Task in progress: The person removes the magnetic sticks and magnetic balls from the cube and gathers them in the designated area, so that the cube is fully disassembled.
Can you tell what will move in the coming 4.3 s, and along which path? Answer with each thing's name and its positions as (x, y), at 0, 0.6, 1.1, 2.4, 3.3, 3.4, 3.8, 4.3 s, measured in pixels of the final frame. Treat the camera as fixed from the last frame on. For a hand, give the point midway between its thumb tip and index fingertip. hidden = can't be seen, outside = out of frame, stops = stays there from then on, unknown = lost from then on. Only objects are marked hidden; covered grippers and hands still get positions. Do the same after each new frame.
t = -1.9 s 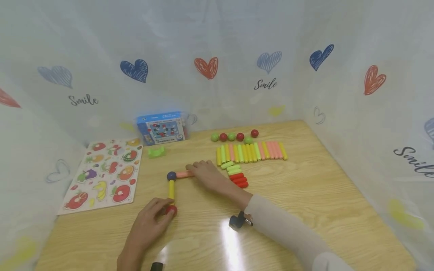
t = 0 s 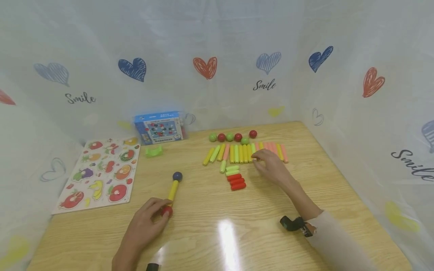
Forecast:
dark blue magnetic ball: (177, 176) (188, 181) (196, 180) (259, 131) (264, 128) stops
right hand: (252, 161) (183, 184) (190, 183) (252, 136) (221, 167) (221, 168) (226, 168) (241, 171)

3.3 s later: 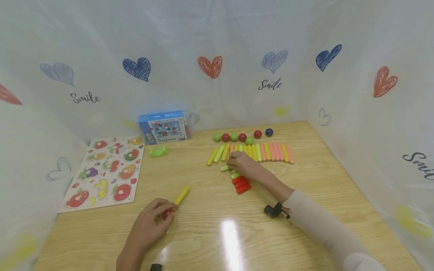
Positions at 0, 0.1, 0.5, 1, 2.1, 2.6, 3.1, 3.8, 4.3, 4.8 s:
short light green magnetic stick: (227, 168) (226, 168) (230, 168) (233, 169) (231, 168) (227, 164) (229, 166) (233, 168) stops
right hand: (225, 168) (225, 168) (230, 169) (246, 172) (236, 168) (235, 171) (230, 171) (236, 169) (239, 173) (237, 173)

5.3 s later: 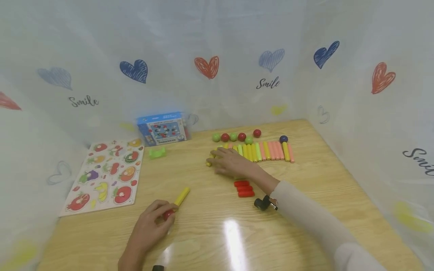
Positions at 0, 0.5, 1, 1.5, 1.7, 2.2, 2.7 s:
long yellow magnetic stick: (182, 197) (181, 196) (187, 201) (197, 205) (237, 166) (299, 148) (297, 150)
red magnetic ball: (167, 214) (168, 213) (172, 210) (173, 211) (173, 211) (175, 212) (197, 200)
left hand: (172, 215) (172, 214) (174, 212) (175, 213) (173, 213) (175, 213) (196, 201)
right hand: (209, 166) (216, 167) (194, 194) (204, 203) (241, 172) (302, 152) (279, 166)

